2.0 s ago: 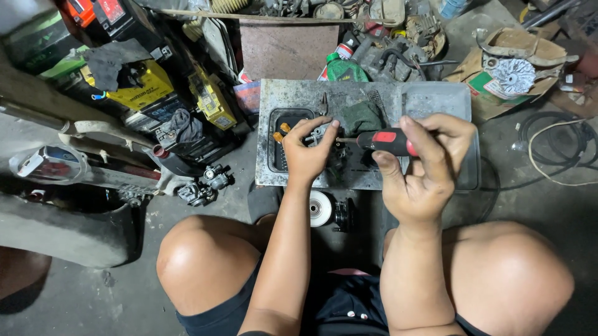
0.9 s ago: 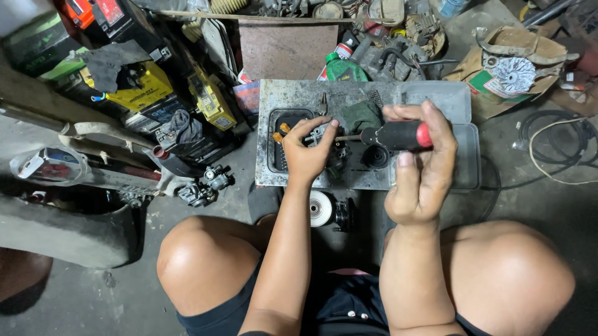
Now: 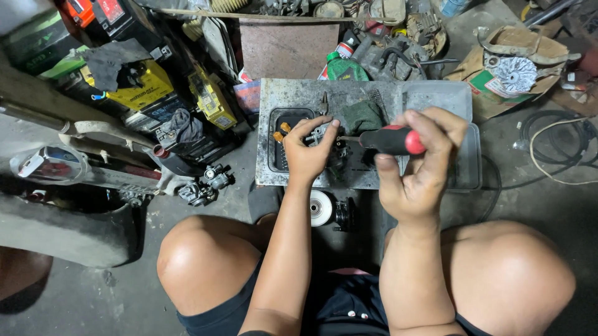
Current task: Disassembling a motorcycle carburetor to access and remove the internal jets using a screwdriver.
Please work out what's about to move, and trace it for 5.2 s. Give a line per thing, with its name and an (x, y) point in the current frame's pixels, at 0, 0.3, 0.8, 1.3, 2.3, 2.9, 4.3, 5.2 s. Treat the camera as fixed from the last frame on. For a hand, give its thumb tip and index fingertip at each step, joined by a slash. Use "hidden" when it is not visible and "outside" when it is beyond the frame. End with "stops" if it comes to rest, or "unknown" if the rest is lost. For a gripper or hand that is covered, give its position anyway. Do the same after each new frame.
red and black screwdriver: (382, 140) (388, 134) (388, 133) (387, 132) (390, 125) (406, 123) (403, 117) (311, 133)
silver metal carburetor body: (323, 139) (323, 139) (323, 139) (325, 139) (327, 140) (331, 141) (325, 140) (268, 126)
small brass jet: hidden hidden hidden hidden hidden (346, 140) (353, 122) hidden
left hand: (336, 123)/(330, 119) (336, 124)/(330, 119) (337, 124)/(332, 121) (338, 124)/(333, 121) (337, 127)/(332, 121) (331, 121)/(333, 121) (311, 117)/(320, 123) (240, 116)/(247, 107)
right hand: (380, 153)/(410, 111) (406, 149)/(431, 100) (400, 147)/(437, 97) (384, 144)/(438, 95) (376, 138)/(405, 97) (371, 129)/(375, 115) (360, 121)/(359, 117) (317, 151)/(314, 149)

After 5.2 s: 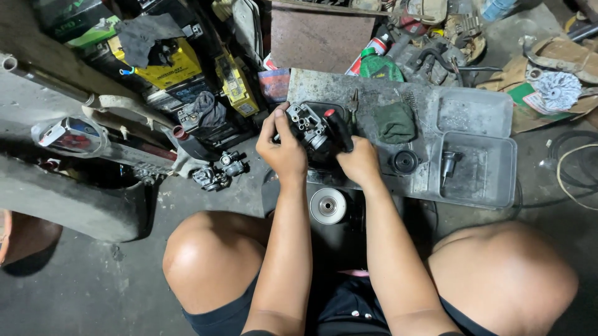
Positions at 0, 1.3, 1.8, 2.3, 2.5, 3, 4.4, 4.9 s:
red and black screwdriver: (341, 133) (366, 137) (386, 143) stops
silver metal carburetor body: (306, 125) (335, 142) (350, 140) (367, 141) (369, 140) (380, 138) (366, 120) (330, 125)
left hand: (279, 111)/(287, 103) (306, 120)/(330, 116) (319, 112)/(344, 113) (346, 120)/(361, 116) (344, 122)/(361, 107) (332, 136)/(363, 95) (362, 131)/(340, 98) (326, 113)/(318, 103)
right hand: (344, 153)/(342, 150) (374, 161)/(378, 139) (391, 131)/(375, 124) (363, 168)/(381, 128) (361, 171)/(383, 131) (383, 153)/(395, 125) (406, 139)/(392, 134) (377, 138)/(385, 128)

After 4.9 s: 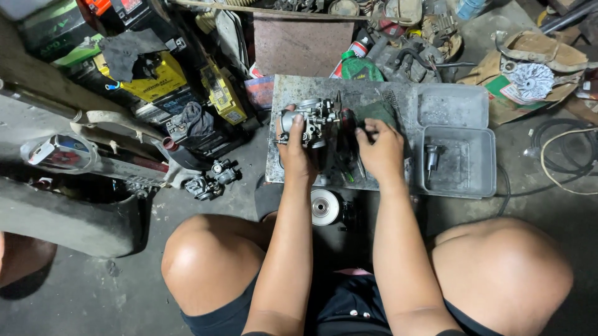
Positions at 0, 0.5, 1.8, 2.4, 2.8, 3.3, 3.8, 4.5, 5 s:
red and black screwdriver: (350, 133) (349, 132) (477, 129) (575, 155) (557, 155) (498, 147) (463, 148) (417, 146) (414, 139)
silver metal carburetor body: (308, 122) (310, 127) (359, 133) (385, 137) (383, 143) (373, 138) (362, 134) (351, 129) (346, 126)
left hand: (303, 111)/(295, 102) (306, 115)/(294, 105) (361, 121)/(336, 115) (395, 126)/(375, 117) (394, 131)/(376, 120) (380, 130)/(363, 120) (368, 125)/(349, 115) (354, 121)/(333, 108) (346, 117)/(328, 108)
right hand: (358, 133)/(366, 123) (356, 149)/(360, 141) (394, 133)/(415, 120) (413, 148)/(428, 135) (414, 153)/(421, 136) (397, 152)/(411, 130) (398, 145)/(396, 127) (378, 137)/(385, 127) (371, 138)/(380, 129)

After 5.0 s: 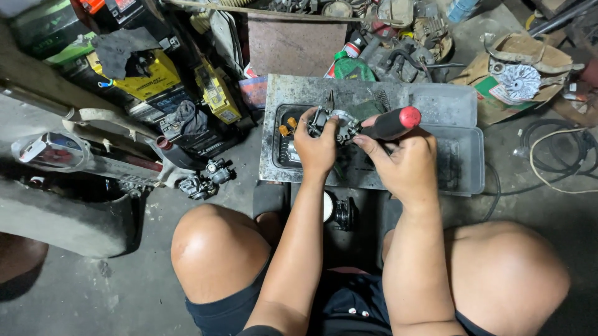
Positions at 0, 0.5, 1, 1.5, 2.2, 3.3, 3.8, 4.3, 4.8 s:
red and black screwdriver: (383, 128) (383, 129) (386, 123) (375, 126) (386, 124) (397, 130) (388, 131) (386, 130) (385, 127)
left hand: (335, 116)/(318, 107) (333, 116)/(317, 108) (333, 115)/(315, 106) (332, 116)/(315, 107) (332, 118)/(318, 109) (338, 121)/(329, 113) stops
right hand: (359, 136)/(367, 127) (360, 138)/(362, 129) (361, 133)/(376, 123) (356, 139)/(365, 129) (367, 138)/(374, 117) (373, 141)/(398, 108) (368, 144)/(388, 110) (367, 144)/(384, 109) (368, 144)/(391, 112)

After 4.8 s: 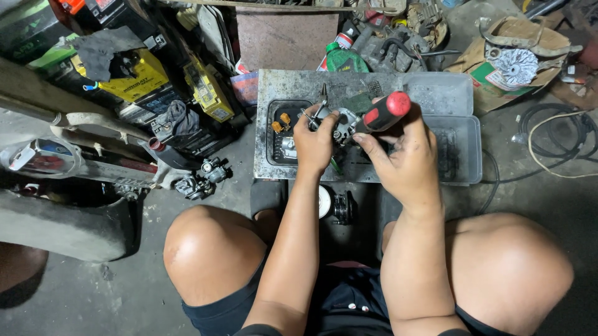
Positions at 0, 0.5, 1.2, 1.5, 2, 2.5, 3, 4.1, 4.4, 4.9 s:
red and black screwdriver: (376, 118) (374, 117) (383, 124) (378, 127) (380, 134) (385, 130) (405, 124) (435, 119) (422, 129) (387, 128)
silver metal carburetor body: (337, 125) (338, 126) (340, 126) (340, 127) (340, 126) (340, 126) (352, 119) (362, 116) (357, 116) (338, 115)
left hand: (334, 113)/(322, 107) (335, 114)/(322, 106) (338, 115)/(323, 106) (337, 116)/(322, 107) (338, 116)/(324, 107) (337, 113)/(324, 105) (352, 110)/(337, 101) (365, 103)/(347, 95) (353, 106)/(339, 99) (330, 105)/(315, 99)
right hand: (360, 136)/(381, 102) (363, 137)/(428, 79) (376, 128)/(406, 106) (380, 132)/(391, 98) (390, 139)/(384, 108) (400, 134)/(395, 97) (422, 128)/(410, 95) (415, 118)/(441, 76) (430, 138)/(416, 91) (372, 160)/(375, 101)

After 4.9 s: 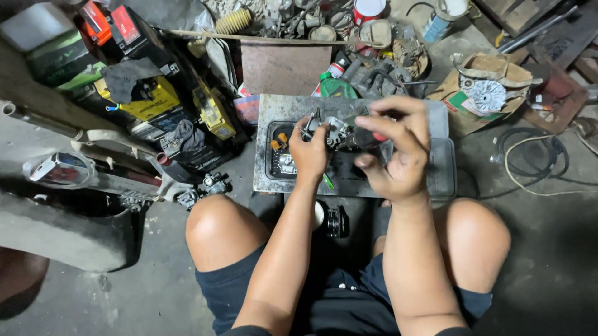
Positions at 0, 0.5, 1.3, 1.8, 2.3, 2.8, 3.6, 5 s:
red and black screwdriver: (364, 136) (350, 128) (346, 131) (341, 128) (342, 127) (339, 124) (343, 130) (343, 130)
silver metal carburetor body: (330, 133) (322, 132) (321, 132) (318, 132) (318, 130) (318, 130) (318, 134) (319, 135)
right hand: (352, 161)/(355, 116) (340, 133)/(350, 105) (342, 130)/(345, 109) (337, 127)/(341, 101) (338, 125)/(346, 97) (343, 124)/(341, 101) (334, 129)/(346, 105) (334, 130)/(344, 108)

